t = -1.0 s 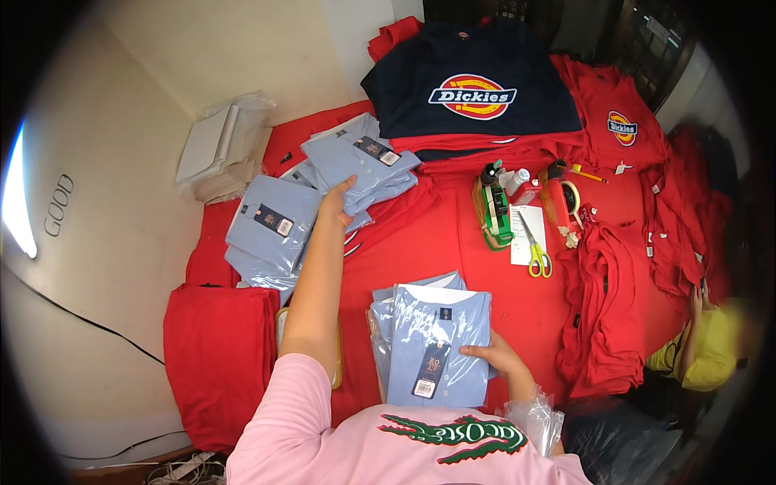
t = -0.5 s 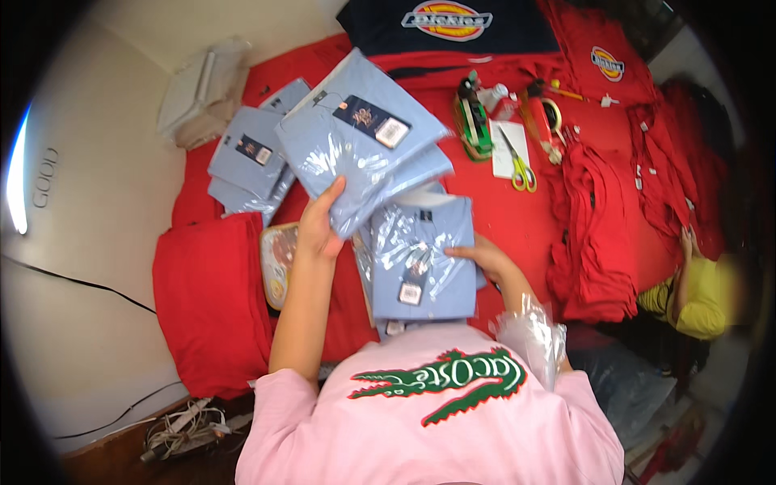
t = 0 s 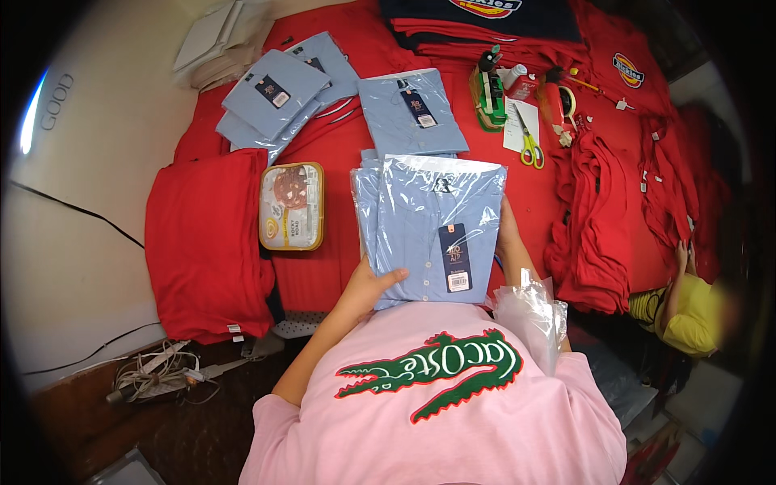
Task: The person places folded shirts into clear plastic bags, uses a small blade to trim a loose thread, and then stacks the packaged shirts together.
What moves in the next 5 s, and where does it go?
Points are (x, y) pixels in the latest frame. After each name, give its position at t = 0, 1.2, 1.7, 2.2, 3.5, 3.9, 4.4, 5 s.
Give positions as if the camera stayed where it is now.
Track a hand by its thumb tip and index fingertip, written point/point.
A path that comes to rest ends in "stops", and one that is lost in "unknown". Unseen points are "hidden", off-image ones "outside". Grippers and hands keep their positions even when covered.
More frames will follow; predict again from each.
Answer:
stack of bagged light blue shirts: (412, 230) (417, 220) (412, 217) (411, 212) (420, 208) (423, 241) (417, 215) (429, 221)
bagged light blue shirt: (411, 113) (426, 64) (427, 226) (434, 221) (434, 218) (426, 242) hidden hidden
bunch of bagged light blue shirts: (279, 97) (279, 97) (279, 97) (283, 96) (360, 67) (381, 85) (421, 227) (433, 239)
left hand: (404, 274)/(387, 241) (381, 52)/(382, 49) (399, 243)/(386, 223) (261, 112)/(253, 122) (339, 79)/(337, 71) (320, 99)/(338, 93) (374, 236)/(362, 213) (359, 181)/(377, 188)
right hand: (502, 187)/(473, 188) (452, 204)/(458, 187) (497, 189)/(468, 188) (466, 212)/(465, 193) (463, 212)/(465, 192) (459, 206)/(461, 189) (487, 176)/(460, 178) (488, 209)/(468, 212)

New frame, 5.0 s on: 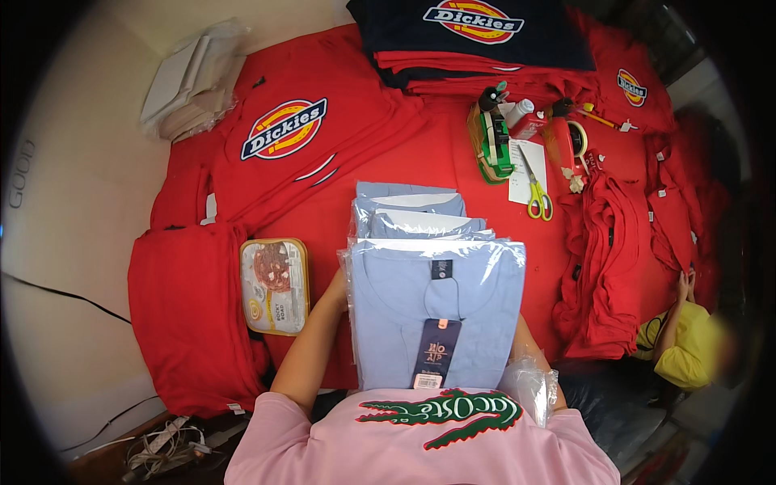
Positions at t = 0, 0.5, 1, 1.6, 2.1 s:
stack of bagged light blue shirts: (428, 289) (429, 312) (436, 326) stops
bunch of bagged light blue shirts: (434, 315) (431, 343) (441, 354) (470, 351) (460, 347)
left hand: (348, 246)/(368, 250) (377, 268)/(395, 272) (396, 275)/(413, 279) (395, 247)/(411, 253) (369, 278)/(386, 277)
right hand: (494, 276)/(471, 274) (523, 343)/(497, 327) unknown

